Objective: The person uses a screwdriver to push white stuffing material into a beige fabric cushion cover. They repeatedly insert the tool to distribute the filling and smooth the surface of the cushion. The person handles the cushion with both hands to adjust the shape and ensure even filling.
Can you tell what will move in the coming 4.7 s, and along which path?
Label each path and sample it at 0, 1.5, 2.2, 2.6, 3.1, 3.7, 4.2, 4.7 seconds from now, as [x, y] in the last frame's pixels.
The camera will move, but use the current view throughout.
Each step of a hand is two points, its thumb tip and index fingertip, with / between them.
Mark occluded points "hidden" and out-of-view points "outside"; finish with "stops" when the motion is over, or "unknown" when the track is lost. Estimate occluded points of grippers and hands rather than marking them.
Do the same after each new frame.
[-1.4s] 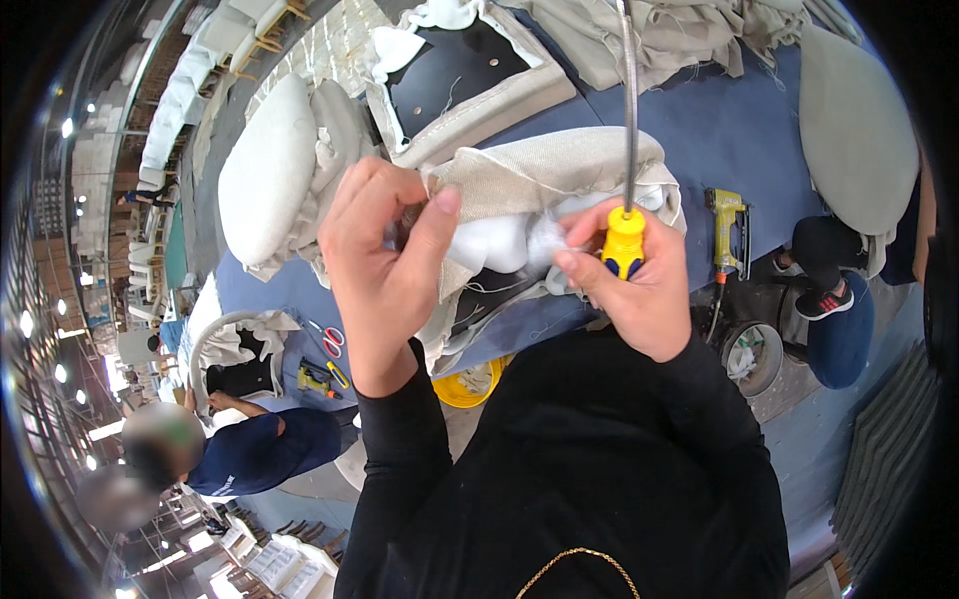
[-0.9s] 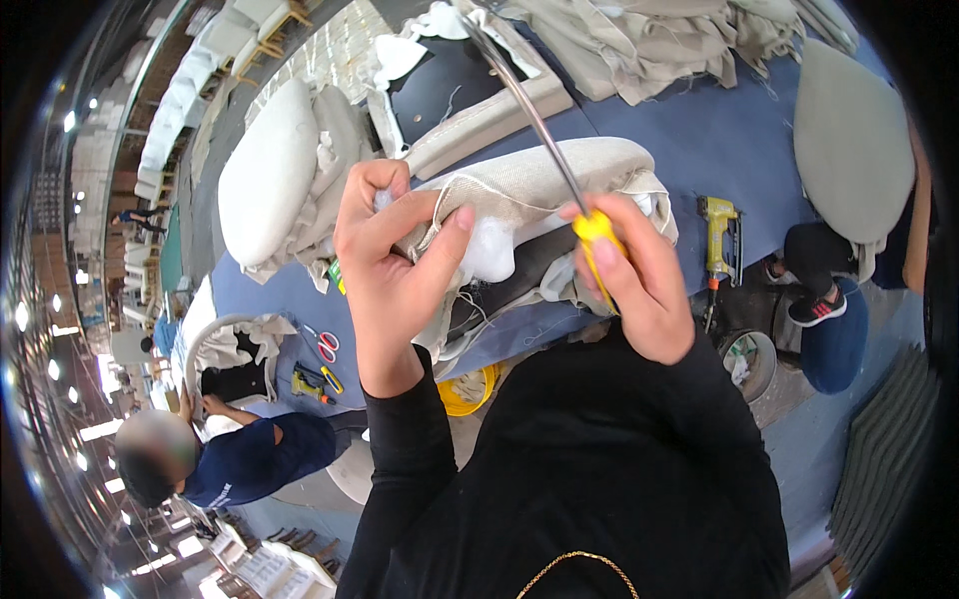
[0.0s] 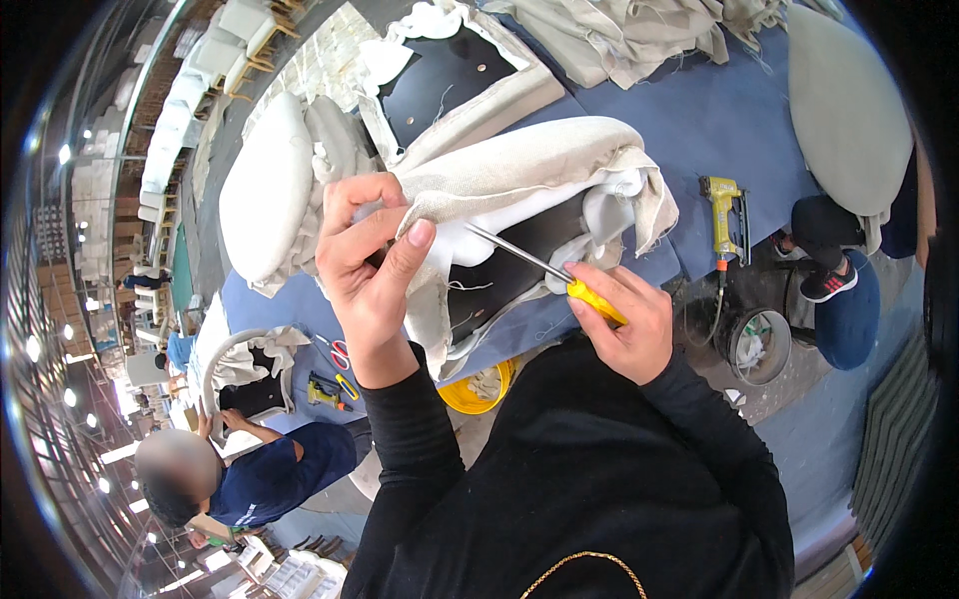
beige fabric seat cushion: [524, 217] [508, 246] [506, 308] [517, 311] [520, 308] [516, 307] [548, 254] [599, 244]
yellow and blue screwdriver: [575, 289] [627, 319] [659, 359] [671, 369] [675, 371] [684, 351] [768, 252] [695, 171]
left hand: [432, 224]/[416, 217] [489, 331]/[442, 205] [496, 400]/[481, 274] [512, 419]/[501, 287] [510, 413]/[495, 282] [505, 416]/[502, 280] [547, 358]/[513, 281] [568, 329]/[590, 252]
right hand: [579, 302]/[572, 263] [623, 327]/[625, 297] [646, 362]/[648, 341] [660, 376]/[662, 347] [662, 383]/[665, 352] [680, 365]/[673, 337] [754, 254]/[750, 264] [691, 165]/[666, 185]

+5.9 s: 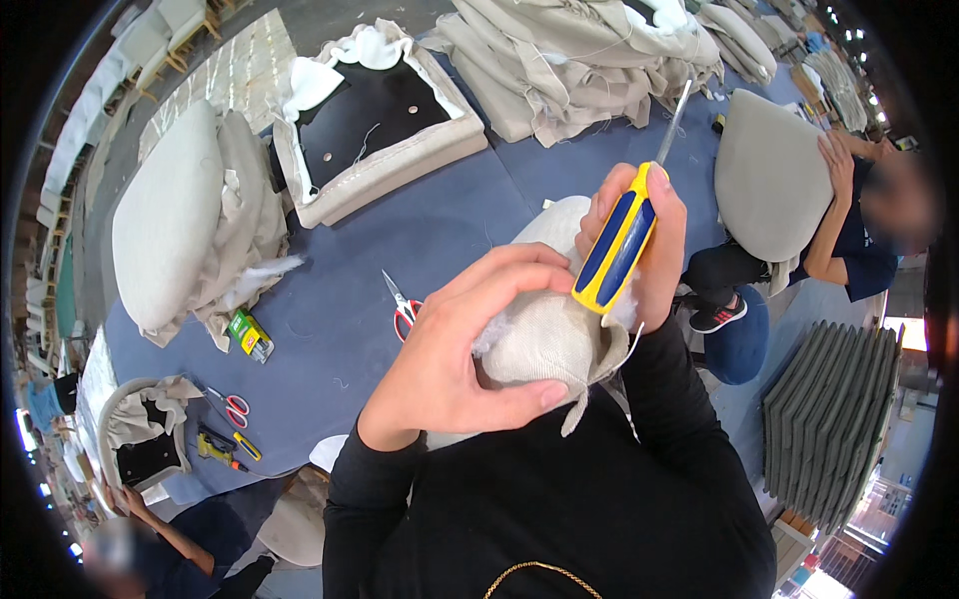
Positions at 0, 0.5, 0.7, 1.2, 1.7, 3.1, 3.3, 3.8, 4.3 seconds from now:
beige fabric seat cushion: [542, 322] [572, 340] [559, 345] [570, 363] [570, 363] [586, 332] [568, 326] [494, 320] [520, 322]
yellow and blue screwdriver: [647, 180] [708, 254] [713, 268] [678, 173] [620, 181] [450, 292] [530, 365] [499, 358] [505, 342]
wad of white stuffing: [623, 310] [663, 370] [682, 377] [634, 250] [579, 222] [689, 284] [683, 257] [516, 148] [546, 176]
left hand: [558, 386]/[570, 293] [607, 451]/[614, 326] [598, 444]/[608, 361] [475, 192]/[497, 225] [596, 192]/[622, 164] [506, 349]/[502, 289] [544, 387]/[537, 363] [514, 371]/[509, 345] [518, 353]/[507, 323]
right hand: [659, 165]/[605, 211] [730, 250]/[664, 281] [728, 258]/[673, 295] [691, 146]/[665, 170] [631, 157]/[595, 150] [628, 343]/[677, 247] [652, 328]/[660, 223] [564, 216]/[549, 195] [564, 203]/[575, 205]

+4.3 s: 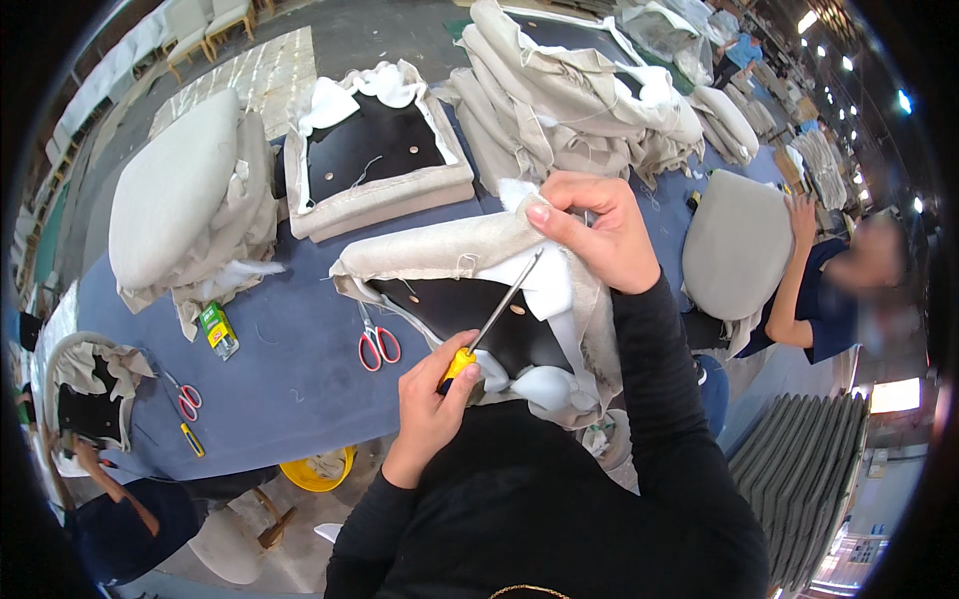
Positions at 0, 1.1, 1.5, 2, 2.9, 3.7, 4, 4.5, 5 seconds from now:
beige fabric seat cushion: [482, 307] [497, 294] [497, 296] [495, 328] [470, 360] [466, 361] [469, 359] [465, 369] [463, 366]
yellow and blue screwdriver: [465, 356] [465, 359] [463, 365] [415, 426] [386, 423] [387, 464] [389, 468] [384, 454] [362, 447]
wad of white stuffing: [518, 195] [547, 193] [554, 201] [537, 283] [534, 321] stops
left hand: [476, 368]/[469, 339] [471, 369]/[477, 343] [465, 375]/[472, 354] [426, 440]/[418, 411] [396, 441]/[393, 404] [399, 485]/[384, 446] [402, 484]/[391, 448] [391, 474]/[382, 436] [376, 468]/[369, 426]
right hand: [530, 216]/[540, 223] [540, 238]/[540, 232] [542, 260]/[545, 251] [564, 410]/[553, 317] [561, 443]/[568, 378] [544, 444]/[558, 391] [544, 444]/[561, 387] [546, 440]/[573, 407] [549, 444]/[576, 378]

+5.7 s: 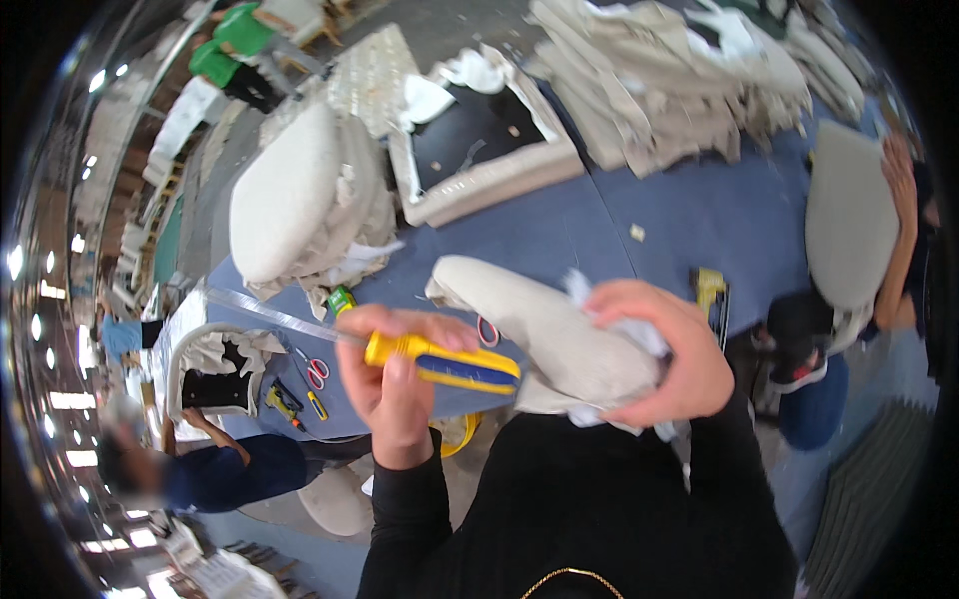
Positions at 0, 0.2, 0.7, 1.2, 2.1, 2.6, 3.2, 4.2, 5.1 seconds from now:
beige fabric seat cushion: [547, 332] [600, 337] [634, 304] [586, 344] [565, 389] [565, 389] [565, 389] [617, 295] [595, 284]
yellow and blue screwdriver: [384, 349] [399, 286] [432, 257] [452, 321] [434, 263] [436, 281] [460, 280] [625, 307] [578, 332]
wad of white stuffing: [607, 311] [712, 331] [785, 344] [685, 253] [540, 193] [487, 260] [596, 286] [710, 275] [724, 261]
left hand: [391, 349]/[393, 321] [402, 276]/[402, 276] [482, 266]/[449, 240] [500, 357]/[469, 323] [460, 223]/[457, 240] [465, 254]/[469, 257] [479, 250]/[476, 234] [663, 294]/[647, 277] [591, 332]/[585, 321]
right hand: [607, 413]/[601, 318] [720, 442]/[722, 341] [792, 350]/[797, 320] [687, 246]/[685, 214] [515, 215]/[511, 209] [477, 248]/[491, 275] [594, 295]/[573, 271] [679, 271]/[689, 254] [680, 265]/[688, 253]

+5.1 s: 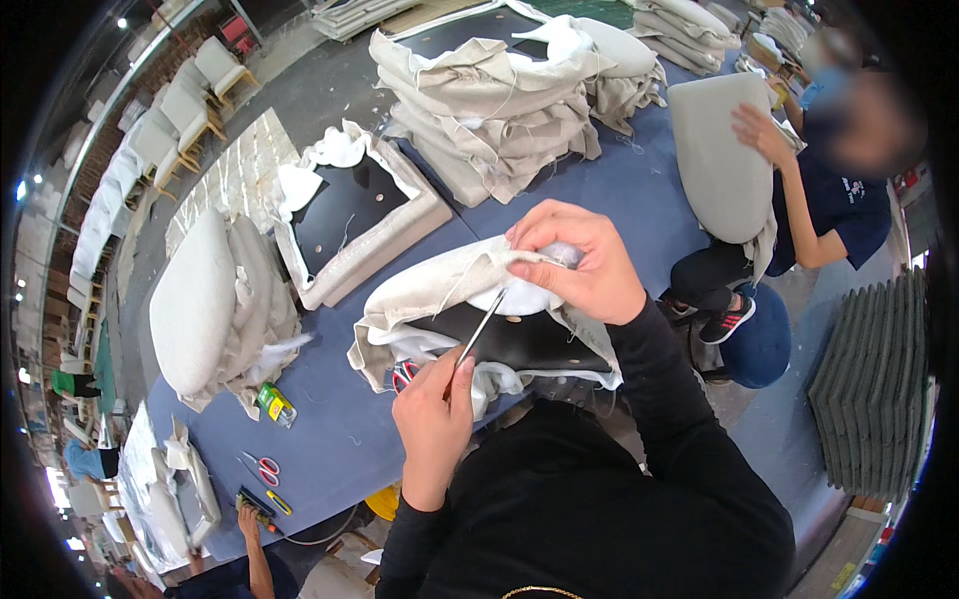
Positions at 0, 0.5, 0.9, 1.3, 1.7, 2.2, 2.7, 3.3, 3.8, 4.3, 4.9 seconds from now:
beige fabric seat cushion: [479, 317] [483, 315] [471, 315] [474, 321] [464, 330] [480, 404] [466, 416] [443, 310] [432, 290] [427, 294] [445, 288]
yellow and blue screwdriver: [457, 364] [467, 354] [446, 363] [451, 373] [420, 385] [402, 442] [403, 460] [404, 481] [590, 485] [565, 387] [592, 420]
wad of white stuffing: [559, 256] [561, 243] [556, 237] [539, 262] [509, 304] [516, 363] [501, 377] [431, 200] [374, 175] [369, 182] [413, 172]
left hand: [467, 360]/[462, 352] [482, 347]/[473, 334] [449, 368]/[448, 362] [449, 378]/[447, 377] [422, 388]/[421, 387] [411, 441]/[404, 434] [400, 454]/[395, 445] [444, 489]/[454, 473] [608, 467]/[634, 449] [575, 385]/[593, 352] [593, 431]/[627, 393]
right hand: [517, 274]/[522, 261] [541, 294]/[540, 280] [513, 235]/[516, 238] [487, 260]/[494, 262] [465, 305]/[462, 302] [498, 457]/[437, 378] [488, 458]/[427, 390] [405, 255]/[379, 238] [360, 194]/[349, 197] [360, 205]/[342, 216] [410, 189]/[376, 198]

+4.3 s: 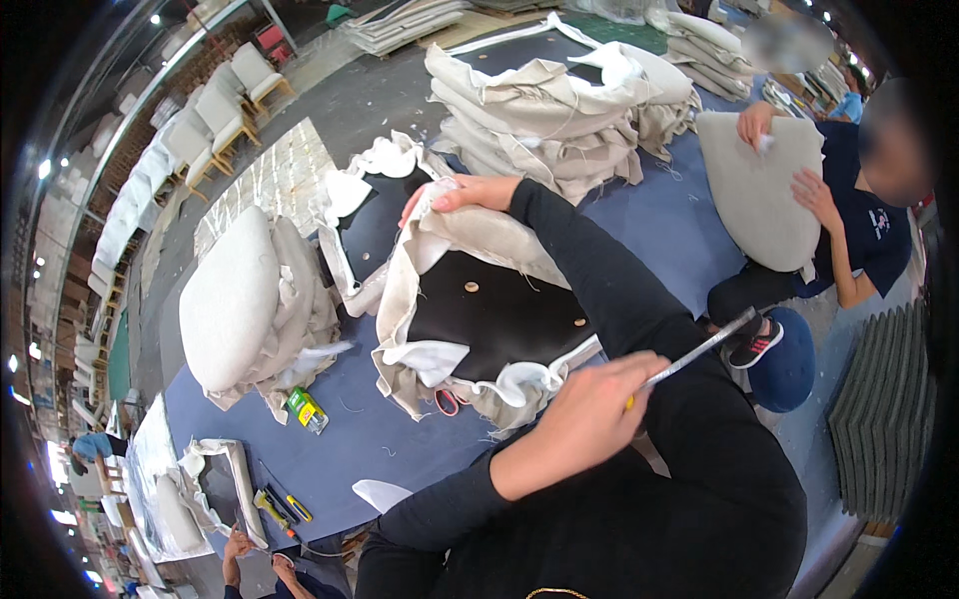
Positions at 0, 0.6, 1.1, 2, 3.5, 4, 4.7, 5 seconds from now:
beige fabric seat cushion: [479, 307] [501, 304] [517, 304] [526, 324] [501, 372] [487, 379] [498, 374] [526, 364]
yellow and blue screwdriver: [634, 395] [658, 427] [651, 489] [480, 397] hidden hidden [418, 458] [401, 415]
wad of white stuffing: [441, 189] [491, 182] [538, 183] [627, 300] [595, 378] [595, 388] [599, 367] [583, 291]
left hand: [644, 394]/[661, 363] [659, 438]/[691, 401] [659, 490]/[694, 458] [478, 402]/[480, 400] [461, 445]/[454, 435] [463, 453]/[455, 442] [437, 472]/[423, 454] [445, 429]/[436, 414]
right hand: [433, 211]/[409, 221] [490, 198]/[449, 206] [542, 206]/[490, 201] [607, 361]/[595, 299] [566, 437]/[551, 382] [570, 447]/[548, 376] [572, 434]/[561, 366] [615, 288]/[547, 267]

